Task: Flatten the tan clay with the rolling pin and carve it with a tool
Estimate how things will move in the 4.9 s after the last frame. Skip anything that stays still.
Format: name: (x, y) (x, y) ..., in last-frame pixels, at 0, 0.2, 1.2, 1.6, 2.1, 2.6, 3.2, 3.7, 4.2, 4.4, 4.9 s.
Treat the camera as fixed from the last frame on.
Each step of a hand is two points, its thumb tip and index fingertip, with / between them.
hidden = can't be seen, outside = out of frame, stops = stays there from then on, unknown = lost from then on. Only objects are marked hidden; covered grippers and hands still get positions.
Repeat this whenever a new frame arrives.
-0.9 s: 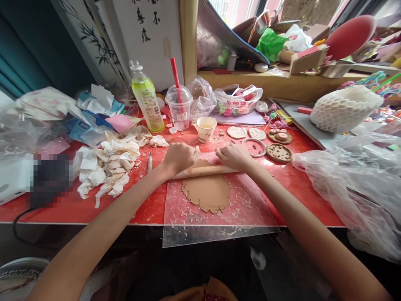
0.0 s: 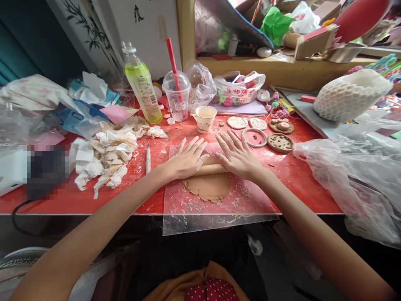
wooden rolling pin: (210, 169) (211, 171) (212, 202) (206, 175) (210, 188) (208, 181) (206, 175) (204, 165) (205, 155) (205, 172) (205, 166)
left hand: (207, 156)/(207, 145) (209, 162)/(208, 148) (221, 240)/(225, 204) (211, 170)/(210, 151) (212, 202)/(212, 175) (204, 187)/(206, 164) (198, 177)/(192, 151) (190, 155)/(186, 134) (191, 137)/(185, 117) (192, 169)/(190, 148) (194, 165)/(192, 145)
right hand: (217, 155)/(218, 136) (220, 158)/(218, 140) (227, 225)/(236, 186) (218, 163)/(220, 141) (228, 199)/(227, 168) (223, 187)/(223, 157) (219, 183)/(219, 153) (215, 167)/(217, 137) (217, 138)/(224, 119) (222, 173)/(224, 146) (219, 168)/(224, 140)

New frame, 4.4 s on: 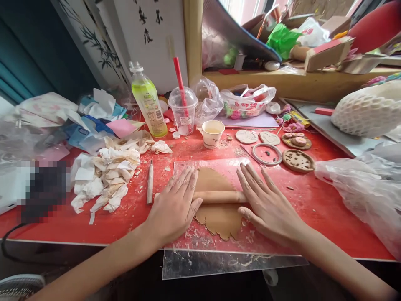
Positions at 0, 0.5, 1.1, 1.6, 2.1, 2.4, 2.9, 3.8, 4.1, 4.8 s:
wooden rolling pin: (213, 197) (213, 190) (212, 195) (213, 180) (212, 188) (210, 174) (220, 188) (257, 167) stops
clay carving knife: (150, 181) (150, 181) (150, 181) (150, 181) (150, 181) (150, 181) (150, 179) (239, 205) (260, 183) (235, 152)
left hand: (198, 192)/(196, 168) (200, 187)/(198, 164) (199, 202)/(199, 177) (199, 171)/(195, 153) (198, 189)/(198, 167) (196, 162)/(194, 142) (153, 185)/(146, 169) (229, 209)/(239, 202) (193, 168)/(201, 162) (188, 174)/(205, 171)
right hand: (232, 198)/(234, 165) (229, 192)/(234, 159) (237, 205)/(239, 169) (226, 168)/(231, 142) (235, 189)/(234, 159) (226, 162)/(230, 138) (258, 194)/(251, 182) (239, 192)/(231, 186) (241, 180)/(235, 177) (223, 153)/(226, 156)

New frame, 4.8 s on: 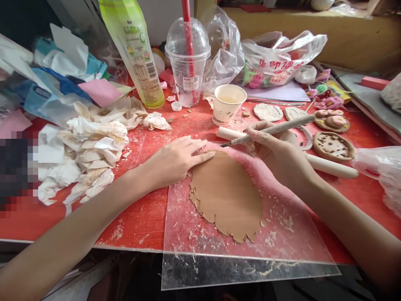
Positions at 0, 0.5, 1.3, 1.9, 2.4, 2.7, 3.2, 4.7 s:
clay carving knife: (271, 130) (268, 134) (273, 136) (289, 131) (279, 133) (237, 143) (218, 142) (260, 139)
left hand: (192, 159)/(214, 155) (199, 160)/(216, 158) (194, 156)/(212, 159) (211, 156)/(228, 158) (186, 147)/(191, 156) (186, 141)/(188, 150) (186, 139)/(184, 148) (187, 144)/(191, 154)
right hand: (247, 132)/(250, 137) (247, 135)/(246, 141) (249, 137)/(247, 139) (259, 130)/(258, 139) (252, 135)/(255, 144) (224, 147)/(225, 154) (212, 149)/(215, 155) (242, 148)/(245, 154)

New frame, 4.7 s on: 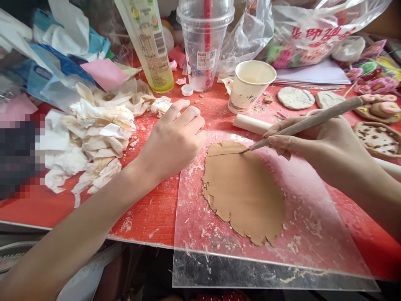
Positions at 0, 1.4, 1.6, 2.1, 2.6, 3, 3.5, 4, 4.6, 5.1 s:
clay carving knife: (302, 125) (339, 158) (329, 181) (313, 214) (329, 224) (341, 230) (348, 200) (355, 170) (321, 162) (283, 158)
right hand: (267, 138)/(269, 146) (284, 168)/(282, 166) (270, 195)/(269, 194) (259, 218)/(258, 225) (275, 226)/(271, 233) (297, 221)/(299, 226) unknown

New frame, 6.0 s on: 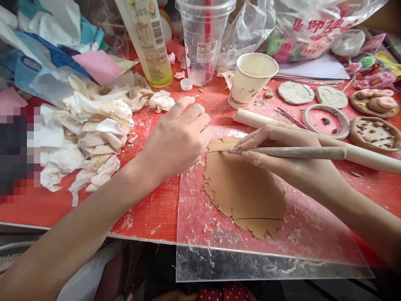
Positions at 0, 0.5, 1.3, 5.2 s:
clay carving knife: (285, 152) (286, 154) (294, 164) (332, 280)
left hand: (204, 133)/(209, 141) (199, 141)/(209, 137) (197, 144)/(199, 148) (200, 147)/(209, 142)
right hand: (245, 154)/(241, 153) (244, 154)/(244, 157) (247, 161)/(252, 167) (299, 269)/(284, 242)

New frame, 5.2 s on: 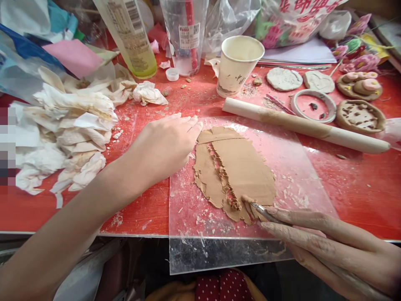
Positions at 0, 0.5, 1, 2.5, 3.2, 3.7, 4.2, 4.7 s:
clay carving knife: (316, 257) (318, 235) hidden (294, 130) (322, 112) (329, 110) stops
left hand: (188, 139)/(198, 134) (184, 142)/(197, 133) (184, 142)/(199, 132) (229, 143)/(235, 145) (232, 146)/(243, 145) (228, 134)/(238, 128) (223, 133)/(225, 132) (224, 147)/(229, 147)
right hand: (288, 250)/(272, 226) (283, 224)/(262, 207) unknown

